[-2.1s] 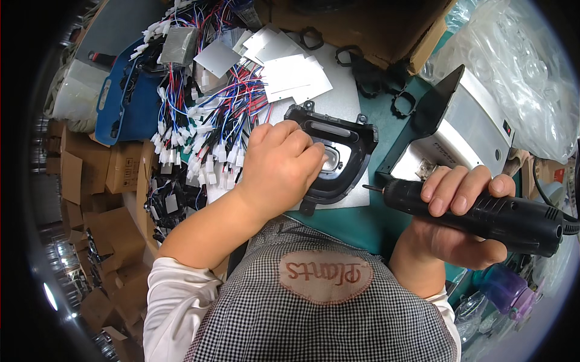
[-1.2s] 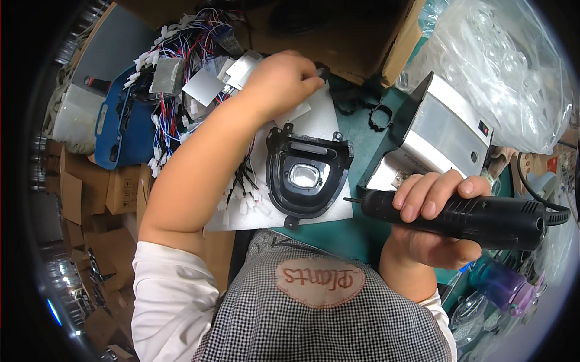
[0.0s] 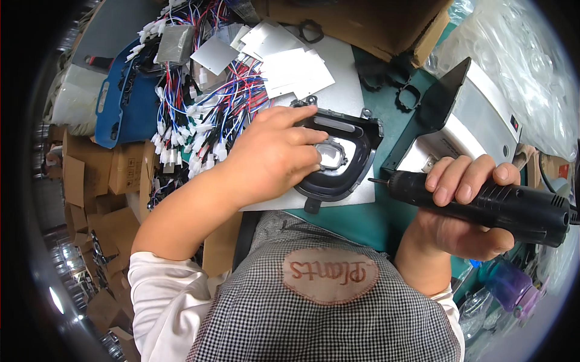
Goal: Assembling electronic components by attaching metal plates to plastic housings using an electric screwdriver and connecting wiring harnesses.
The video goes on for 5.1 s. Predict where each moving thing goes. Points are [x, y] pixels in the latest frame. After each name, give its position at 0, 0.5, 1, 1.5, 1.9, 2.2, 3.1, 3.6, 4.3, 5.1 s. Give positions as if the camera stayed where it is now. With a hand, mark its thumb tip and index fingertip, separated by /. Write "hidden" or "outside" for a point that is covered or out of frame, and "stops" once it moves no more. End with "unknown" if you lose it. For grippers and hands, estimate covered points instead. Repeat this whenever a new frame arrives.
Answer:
black electric screwdriver: [482, 205] [482, 206] [490, 211] [503, 256] [508, 268] [505, 265] [496, 259] [489, 254] [449, 208] [441, 197]
square metal plate with wires: hidden [278, 49] [270, 32] [68, 61] [220, 108] [237, 117] [260, 134] [289, 156] [333, 151] [341, 153]
left hand: [308, 167]/[314, 161] [267, 78]/[302, 50] [253, 53]/[269, 3] [61, 70]/[81, 29] [220, 161]/[230, 70] [235, 171]/[242, 82] [259, 185]/[265, 98] [284, 196]/[295, 126] [333, 173]/[337, 124] [338, 176]/[345, 126]
right hand: [503, 275]/[505, 163] [502, 270]/[503, 167] [503, 271]/[507, 172] [496, 329]/[541, 233] stops

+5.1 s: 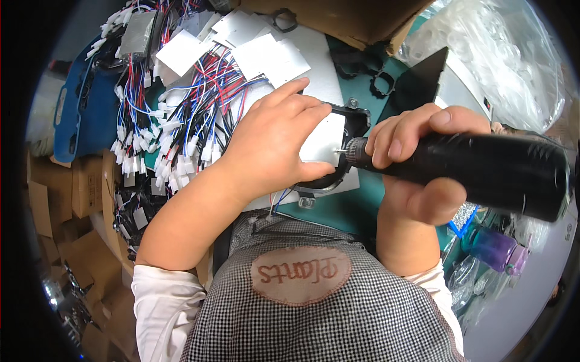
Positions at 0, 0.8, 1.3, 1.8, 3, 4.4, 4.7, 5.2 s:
black electric screwdriver: [462, 165] [503, 196] [449, 206] [407, 185] [396, 194] [457, 172] [450, 172] [463, 166]
black plastic housing: [326, 149] [333, 166] [327, 160] [326, 158] [335, 160] hidden hidden hidden
square metal plate with wires: [323, 140] [325, 151] [324, 149] [325, 144] [333, 149] hidden hidden hidden
left hand: [321, 164]/[327, 112] [317, 177]/[327, 121] [303, 178]/[310, 120] [307, 174]/[310, 119] [321, 174]/[318, 127] [101, 192]/[105, 180] [129, 126]/[130, 111] outside
right hand: [460, 212]/[438, 102] [520, 241]/[512, 159] [473, 306]/[476, 158] [408, 290]/[389, 107] [419, 255]/[402, 125] [506, 203]/[483, 139] [474, 200]/[448, 142] [469, 195]/[438, 146]

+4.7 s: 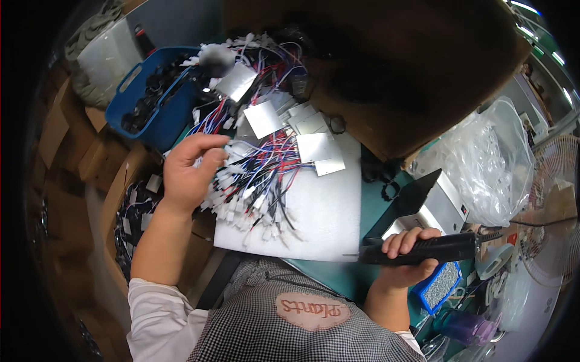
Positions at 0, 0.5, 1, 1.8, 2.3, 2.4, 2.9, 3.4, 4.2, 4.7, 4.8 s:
black electric screwdriver: [423, 251] [433, 248] [439, 248] [455, 266] [457, 270] [455, 267] [456, 261] [454, 261] [437, 257] stops
black plastic housing: hidden hidden hidden [334, 218] [351, 218] [351, 218] [351, 218] [351, 218] [341, 218] stops
clear plastic lens: hidden hidden hidden hidden hidden hidden hidden [484, 161] [331, 216] stops
left hand: [220, 153]/[224, 142] [369, 68]/[363, 65] [360, 65]/[363, 69] [311, 234]/[319, 225] [486, 167]/[490, 162] [490, 162]/[492, 155] [492, 161]/[492, 152] [489, 158]/[483, 154] [324, 207]/[324, 205] [323, 211]/[328, 205] [325, 198]/[330, 190]
right hand: [437, 268]/[426, 233] [433, 265]/[418, 235] [436, 266]/[420, 236] [458, 291]/[443, 250] [448, 293]/[445, 252] [444, 294]/[443, 252] [447, 284]/[443, 246] [450, 282]/[439, 243] [455, 280]/[439, 237] stops

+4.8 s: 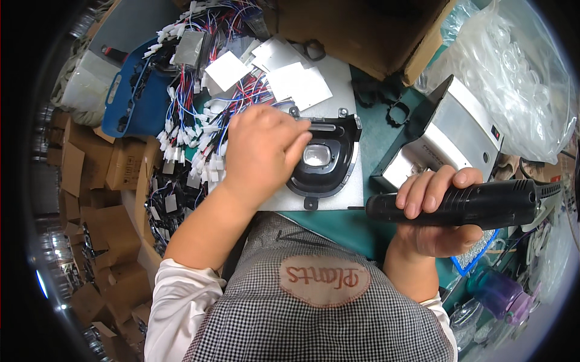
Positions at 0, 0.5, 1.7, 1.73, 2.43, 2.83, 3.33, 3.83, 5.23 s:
black electric screwdriver: [455, 205] [461, 202] [452, 199] [451, 199] [453, 195] [453, 198] [485, 243] hidden [419, 176]
black plastic retaining ring: [314, 50] [324, 51] [319, 155] [318, 155] [315, 155] [315, 155] [315, 155] [315, 155] hidden
square metal plate with wires: [287, 81] [287, 81] [287, 81] [287, 81] [288, 69] [255, 37] [79, 63] [186, 78] [320, 149]
left hand: [303, 136]/[305, 125] [329, 56]/[310, 54] [303, 168]/[304, 163] [303, 168]/[304, 163] [278, 81]/[304, 67] [252, 57]/[260, 12] [76, 83]/[89, 43] [168, 129]/[202, 59] [322, 171]/[320, 124]
right hand: [480, 251]/[461, 174] [481, 234]/[458, 171] [485, 242]/[461, 166] [484, 243]/[461, 166] [478, 224]/[457, 166] [479, 227]/[459, 166] [498, 300]/[512, 215] unknown

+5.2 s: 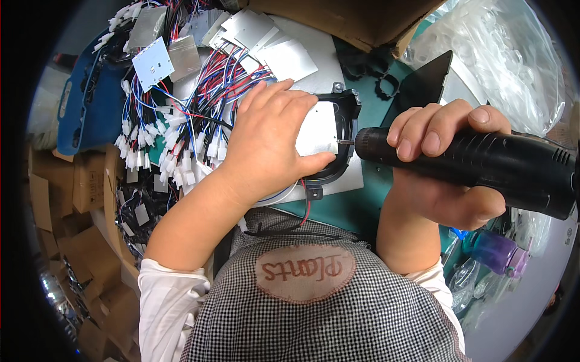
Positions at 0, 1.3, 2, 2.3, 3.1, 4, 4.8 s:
black electric screwdriver: [471, 163] [512, 210] [486, 216] [449, 192] [405, 163] [491, 196] [461, 183]
black plastic housing: [324, 138] [339, 158] [336, 158] [334, 156] [327, 162] [120, 171] hidden
square metal plate with wires: [316, 129] [334, 149] [329, 151] [329, 146] [321, 144] [112, 182] hidden
left hand: [316, 154]/[313, 101] [326, 172]/[335, 119] [312, 176]/[316, 116] [314, 175]/[316, 119] [316, 171]/[320, 118] [126, 193]/[112, 189] [107, 179]/[112, 172]
right hand: [494, 238]/[485, 108] [520, 265]/[531, 181] [495, 304]/[521, 184] [439, 301]/[439, 140] [331, 258]/[327, 124] [529, 252]/[525, 167] [499, 219]/[477, 148]

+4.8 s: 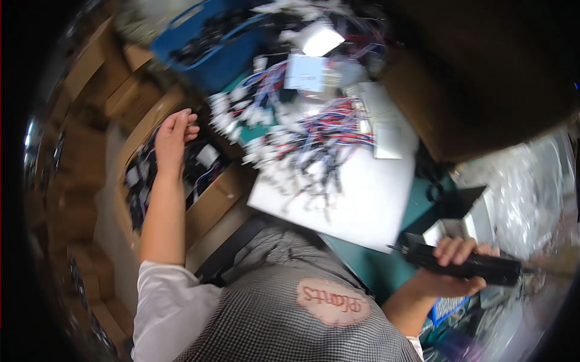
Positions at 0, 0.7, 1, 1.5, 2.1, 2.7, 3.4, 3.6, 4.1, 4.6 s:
black electric screwdriver: [464, 264] [474, 264] [471, 265] [472, 263] [481, 284] [484, 293] [487, 287] [485, 285] [474, 275] [473, 273]
black plastic housing: hidden hidden hidden [455, 124] [378, 210] [428, 227] [428, 227] [428, 227] [388, 213] [381, 212]
clear plastic lens: hidden hidden hidden hidden hidden hidden [516, 189] [456, 187] [370, 208] [369, 208]
left hand: [185, 114]/[190, 112] [473, 104]/[469, 99] [468, 95]/[467, 98] [462, 110]/[460, 116] [348, 223]/[361, 215] [530, 197]/[533, 193] [523, 191]/[525, 178] [471, 185]/[475, 177] [373, 205]/[376, 202] [362, 222]/[375, 211]
right hand: [481, 290]/[480, 247] [470, 280]/[462, 248] [464, 283]/[460, 249] [469, 279]/[461, 247] [479, 309]/[476, 268] [466, 319]/[482, 276] [479, 311]/[483, 270] [485, 307]/[481, 266] [482, 307]/[484, 259] [481, 306]/[483, 258]

